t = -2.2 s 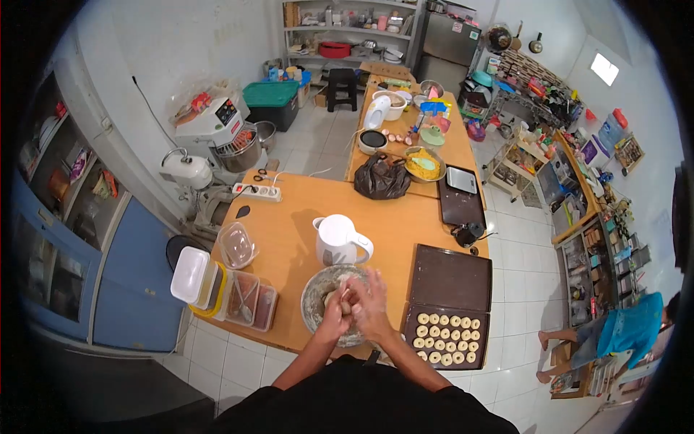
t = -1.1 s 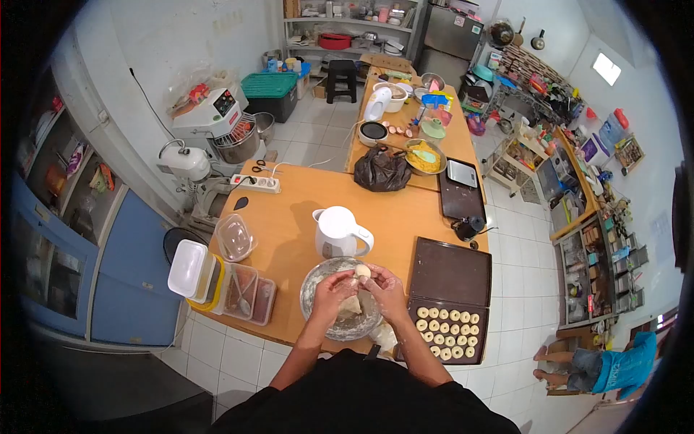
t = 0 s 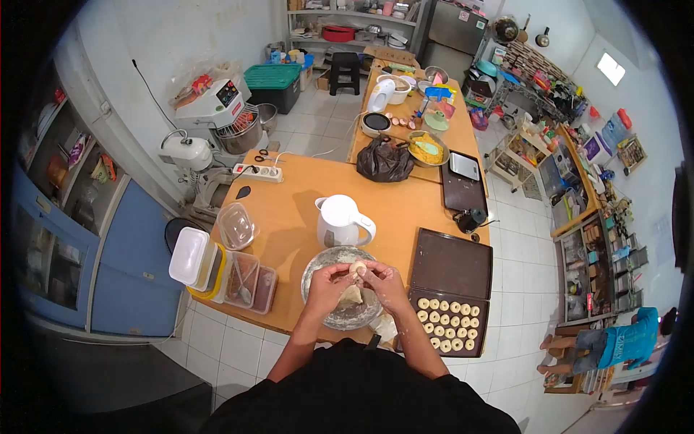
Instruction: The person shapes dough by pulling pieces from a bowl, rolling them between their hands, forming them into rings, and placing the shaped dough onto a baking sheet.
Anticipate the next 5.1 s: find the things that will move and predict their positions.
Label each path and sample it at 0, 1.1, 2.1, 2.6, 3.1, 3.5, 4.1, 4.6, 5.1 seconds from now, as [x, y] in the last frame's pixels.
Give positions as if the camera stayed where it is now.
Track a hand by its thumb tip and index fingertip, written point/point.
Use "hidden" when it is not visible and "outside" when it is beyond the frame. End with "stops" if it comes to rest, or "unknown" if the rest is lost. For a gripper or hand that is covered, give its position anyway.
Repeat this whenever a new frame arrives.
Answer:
small piece of pale dough: [358, 269] [339, 281] [351, 279] [352, 284] [345, 282] stops
left hand: [355, 274]/[355, 264] [310, 245]/[351, 231] [311, 245]/[358, 230] [310, 246]/[354, 230] [304, 247]/[349, 228] [301, 247]/[346, 227] [300, 247]/[345, 228] [307, 247]/[350, 231] [301, 247]/[343, 230]
right hand: [361, 268]/[357, 262] [343, 305]/[348, 274] [344, 313]/[351, 277] [340, 310]/[346, 278] [348, 304]/[354, 272] [356, 293]/[353, 267] [366, 288]/[354, 268] [350, 310]/[346, 281] [345, 316]/[345, 285]

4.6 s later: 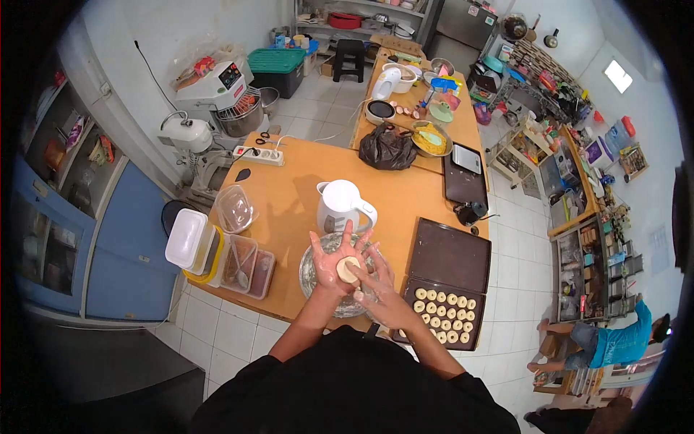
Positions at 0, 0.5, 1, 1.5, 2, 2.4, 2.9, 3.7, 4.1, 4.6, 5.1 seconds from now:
small piece of pale dough: [348, 269] [345, 267] [346, 272] [345, 266] [343, 265] [335, 264] [347, 270] [339, 270] [342, 273] [342, 270] [339, 269]
left hand: [309, 232]/[353, 217] [303, 231]/[347, 215] [305, 233]/[351, 217] [305, 233]/[344, 217] [298, 234]/[342, 216] [292, 232]/[336, 210] [300, 233]/[344, 212] [295, 233]/[341, 212] [301, 231]/[348, 212] [297, 233]/[344, 212] [294, 235]/[339, 215]
right hand: [351, 297]/[348, 268] [346, 303]/[347, 271] [355, 294]/[357, 266] [339, 289]/[347, 257] [330, 299]/[335, 265] [338, 299]/[341, 267] [346, 284]/[350, 255] [347, 294]/[345, 271] [347, 300]/[346, 274] [343, 297]/[344, 269] [341, 296]/[340, 270]

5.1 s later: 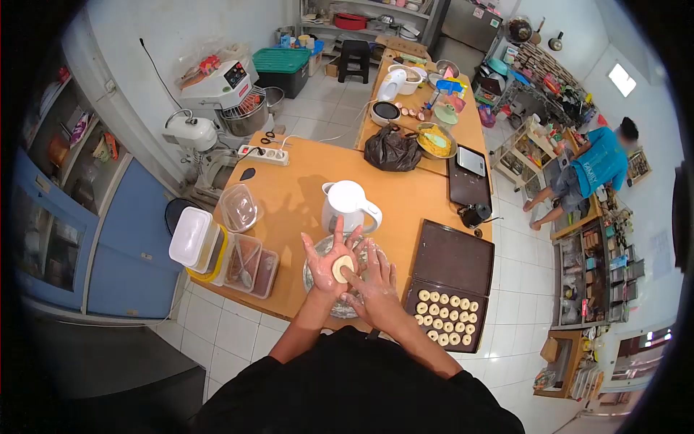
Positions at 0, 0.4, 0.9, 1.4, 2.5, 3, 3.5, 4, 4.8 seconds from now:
small piece of pale dough: [344, 269] [351, 280] [374, 265] [367, 266] [359, 265] [364, 260] [358, 263] [361, 263] [362, 269]
left hand: [299, 235]/[344, 216] [309, 240]/[350, 222] [344, 242]/[368, 234] [363, 271]/[362, 265] [346, 256]/[360, 253] [354, 261]/[362, 257] [354, 262]/[360, 257] [359, 266]/[360, 261] [360, 272]/[364, 270]
right hand: [346, 297]/[345, 270] [353, 298]/[353, 276] [375, 275]/[367, 264] [374, 265]/[363, 259] [368, 258]/[367, 251] [375, 251]/[374, 242] [361, 267]/[360, 254] [364, 265]/[368, 254] [368, 268]/[368, 260]

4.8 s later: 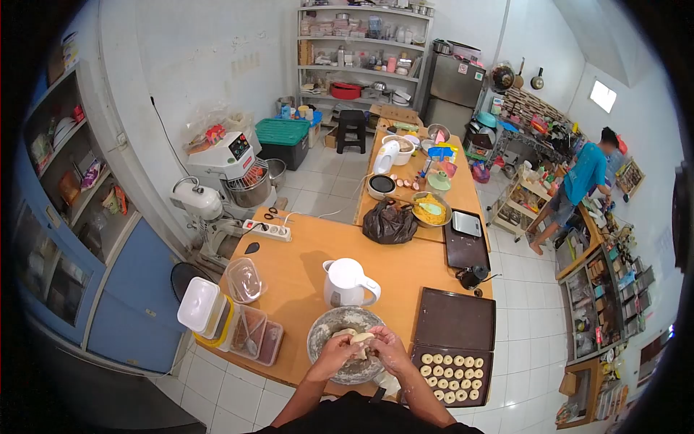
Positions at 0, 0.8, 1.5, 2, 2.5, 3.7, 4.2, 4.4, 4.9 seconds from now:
small piece of pale dough: [362, 340] [362, 346] [358, 343] [357, 342] [356, 343] [345, 350] [345, 355] [343, 356] [359, 349]
left hand: [360, 343]/[364, 341] [350, 332]/[361, 333] [350, 337]/[358, 334] [354, 347]/[355, 339] [351, 342]/[355, 337] [312, 326]/[348, 315] [313, 325]/[353, 316] [312, 326]/[353, 316] [339, 333]/[354, 324]
right hand: [367, 339]/[368, 331] [371, 332]/[363, 333] [365, 340]/[363, 335] [366, 336]/[364, 336] [361, 342]/[360, 338] [351, 363]/[348, 350] [353, 364]/[351, 353] [351, 364]/[351, 353] [362, 349]/[363, 342]

